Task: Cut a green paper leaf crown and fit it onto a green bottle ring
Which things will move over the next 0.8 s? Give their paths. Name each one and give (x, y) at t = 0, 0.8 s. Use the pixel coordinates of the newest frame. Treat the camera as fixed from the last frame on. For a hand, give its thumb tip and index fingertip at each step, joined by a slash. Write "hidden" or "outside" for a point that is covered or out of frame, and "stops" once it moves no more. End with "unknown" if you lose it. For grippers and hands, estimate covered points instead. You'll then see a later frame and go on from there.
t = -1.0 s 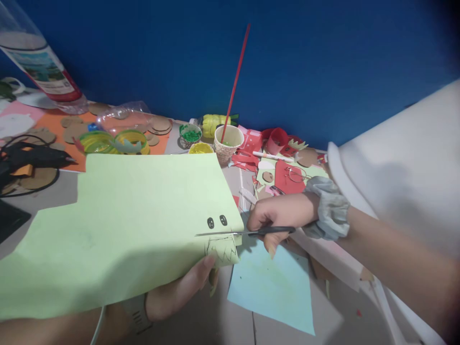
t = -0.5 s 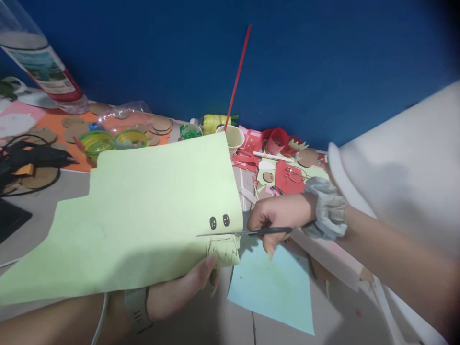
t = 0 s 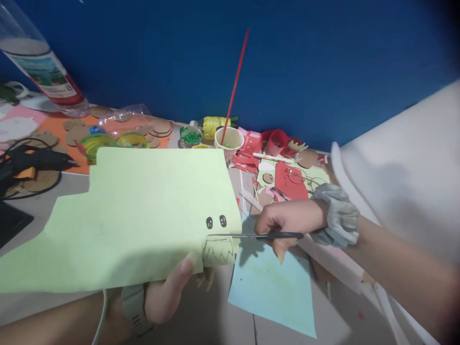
black-handled scissors: (257, 236) (310, 233)
left hand: (198, 249)/(207, 279) (204, 238)/(203, 271)
right hand: (280, 270)/(284, 244) (260, 252)/(245, 247)

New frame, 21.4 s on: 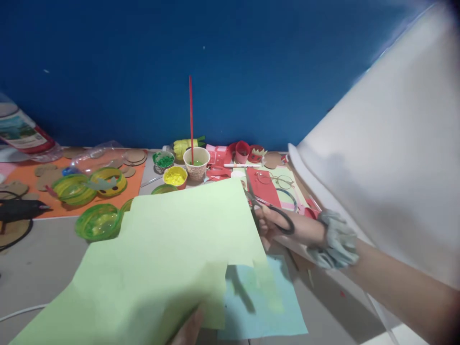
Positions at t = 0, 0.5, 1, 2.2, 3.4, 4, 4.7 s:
large light green paper sheet: (176, 257) (276, 210) hidden (267, 206) stops
black-handled scissors: (255, 201) (353, 151) hidden (205, 223) (192, 248) stops
small green paper piece with zigzag drawing: hidden hidden (206, 252) (174, 240) (172, 242) stops
right hand: (258, 211)/(254, 232) (317, 178)/(309, 175) unknown

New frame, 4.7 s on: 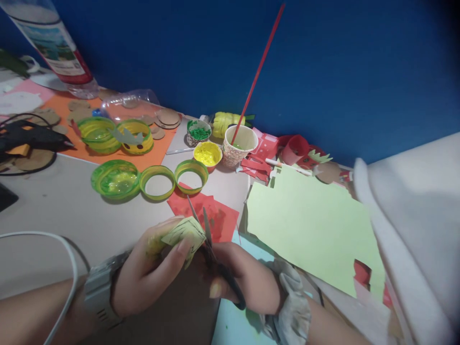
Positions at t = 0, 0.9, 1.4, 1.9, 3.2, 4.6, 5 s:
left hand: (193, 236)/(186, 262) (181, 236)/(192, 240) (182, 231)/(190, 252) (180, 232)/(188, 251) (184, 232)/(180, 258) (187, 232)/(176, 261) (186, 232)/(176, 262)
right hand: (209, 302)/(206, 279) (206, 300)/(193, 283) (201, 303)/(187, 283) (200, 300)/(184, 276) (203, 298)/(202, 283) (200, 292)/(205, 279) (196, 289)/(208, 278)

